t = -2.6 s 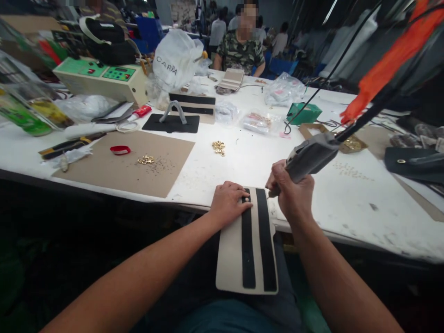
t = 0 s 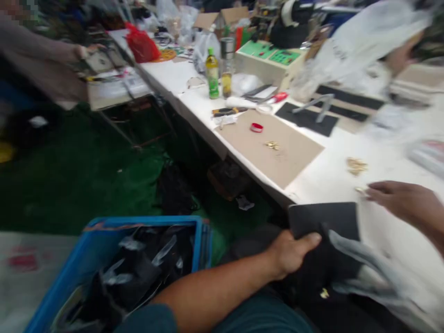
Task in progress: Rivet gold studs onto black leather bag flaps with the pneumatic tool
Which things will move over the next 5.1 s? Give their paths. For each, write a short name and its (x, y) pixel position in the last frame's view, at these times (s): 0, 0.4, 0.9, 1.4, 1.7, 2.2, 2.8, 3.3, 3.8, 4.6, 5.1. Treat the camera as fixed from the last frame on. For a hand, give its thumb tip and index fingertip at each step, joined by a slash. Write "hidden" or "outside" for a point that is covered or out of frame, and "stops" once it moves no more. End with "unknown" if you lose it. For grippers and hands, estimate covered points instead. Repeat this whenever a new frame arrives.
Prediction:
black leather bag flap with striped beige back: (326, 259) (344, 246) (417, 298) (443, 312) (435, 309) (424, 301) (423, 302) (417, 300) outside outside outside
gold ring stud: (361, 191) (431, 234) outside outside outside outside outside (428, 305) outside outside outside
left hand: (326, 238)/(327, 235) (350, 236)/(349, 233) (429, 299)/(410, 289) outside/(431, 306) outside/(423, 297) (439, 315)/(418, 297) (432, 314)/(416, 303) outside/(408, 304) outside outside/(440, 274) outside
right hand: (361, 180)/(364, 191) (435, 236)/(426, 236) outside outside outside outside outside/(440, 314) (436, 327)/(425, 311) outside outside outside

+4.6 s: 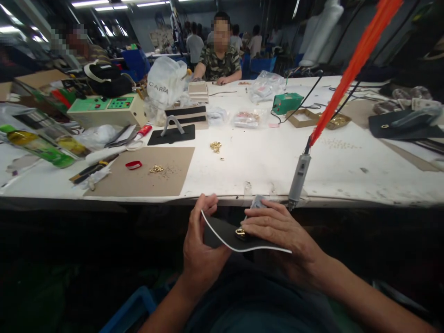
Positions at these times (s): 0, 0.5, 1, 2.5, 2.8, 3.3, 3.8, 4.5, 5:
black leather bag flap with striped beige back: (243, 239) (244, 226) (248, 219) (244, 222) (246, 210) (246, 197) (244, 200) (246, 225) (249, 228)
gold ring stud: (240, 232) (240, 223) hidden hidden hidden hidden hidden hidden hidden
left hand: (235, 233)/(209, 199) (236, 230)/(237, 222) (237, 184)/(236, 176) (244, 187)/(243, 181) (246, 186)/(242, 180) (246, 187)/(242, 180) (244, 188)/(241, 181) (246, 194)/(242, 184) (247, 194)/(242, 183)
right hand: (261, 247)/(242, 231) (254, 230)/(244, 230) (241, 181)/(243, 186) (246, 183)/(249, 180) (307, 171)/(303, 175) (307, 157)/(304, 156) (307, 161)/(306, 163) (322, 161)/(323, 164) (241, 183)/(241, 187)

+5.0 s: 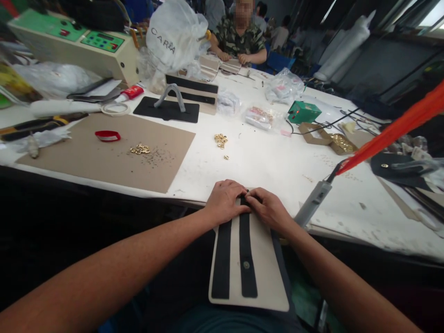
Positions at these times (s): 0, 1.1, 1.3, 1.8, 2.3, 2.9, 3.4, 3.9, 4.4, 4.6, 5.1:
grey pneumatic tool on orange strap: (312, 204) (312, 204) (311, 199) (298, 167) (285, 172) (280, 176) (272, 171) (297, 200) (310, 202) stops
black leather bag flap with striped beige back: (247, 254) (247, 248) (248, 248) (248, 252) (248, 254) (247, 258) (250, 256) (248, 246) (247, 248) (247, 246) (273, 186)
left hand: (250, 210)/(248, 196) (251, 209)/(250, 198) (252, 209)/(251, 198) (251, 210)/(250, 198) (252, 211)/(249, 199) (252, 209)/(248, 199) (251, 208)/(249, 198) (251, 209)/(251, 197) (251, 208)/(251, 197) (251, 208)/(252, 197) (251, 184)/(250, 190)
right hand: (248, 197)/(246, 201) (308, 210)/(325, 206) (295, 204)/(301, 205) (270, 166)/(272, 171) (254, 171)/(260, 180) (249, 178)/(254, 184) (245, 179)/(252, 186) (291, 198)/(289, 198) (271, 235)/(263, 225) (271, 230)/(255, 220) (300, 211)/(287, 207)

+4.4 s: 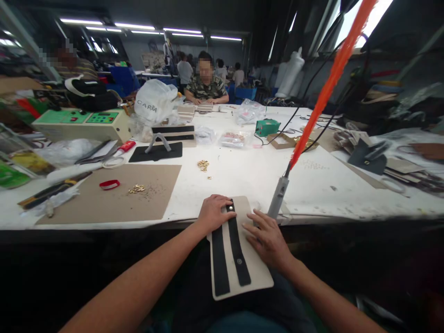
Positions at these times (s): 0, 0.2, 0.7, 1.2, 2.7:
black leather bag flap with striped beige back: (237, 248) (239, 247) (243, 187) (237, 213) (224, 226)
gold ring stud: hidden hidden (242, 182) (239, 218) (224, 207)
left hand: (235, 213)/(234, 204) (235, 213)/(234, 204) (222, 191)/(228, 197) (232, 209)/(232, 207) (218, 230)/(225, 231)
right hand: (254, 231)/(244, 224) (256, 228)/(240, 222) (258, 200)/(253, 201) (248, 208)/(254, 201) (227, 211)/(226, 206)

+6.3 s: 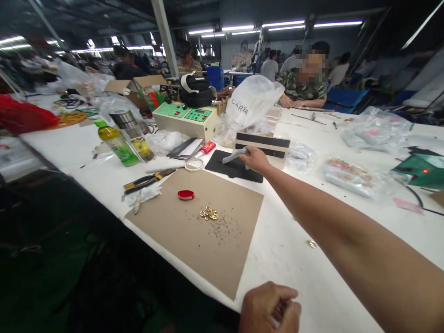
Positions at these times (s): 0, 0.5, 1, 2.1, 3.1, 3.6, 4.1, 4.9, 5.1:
black leather bag flap with striped beige back: (234, 166) (260, 253) outside outside outside hidden hidden outside outside
right hand: (240, 155)/(243, 153) (294, 268)/(292, 251) (214, 229)/(213, 230) (268, 303)/(268, 294) unknown

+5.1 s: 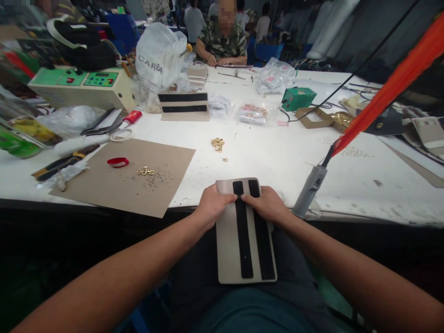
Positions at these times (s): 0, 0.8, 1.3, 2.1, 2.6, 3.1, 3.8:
black leather bag flap with striped beige back: (245, 231) (245, 231) (247, 212) (245, 207) (245, 210) (243, 214) (240, 238)

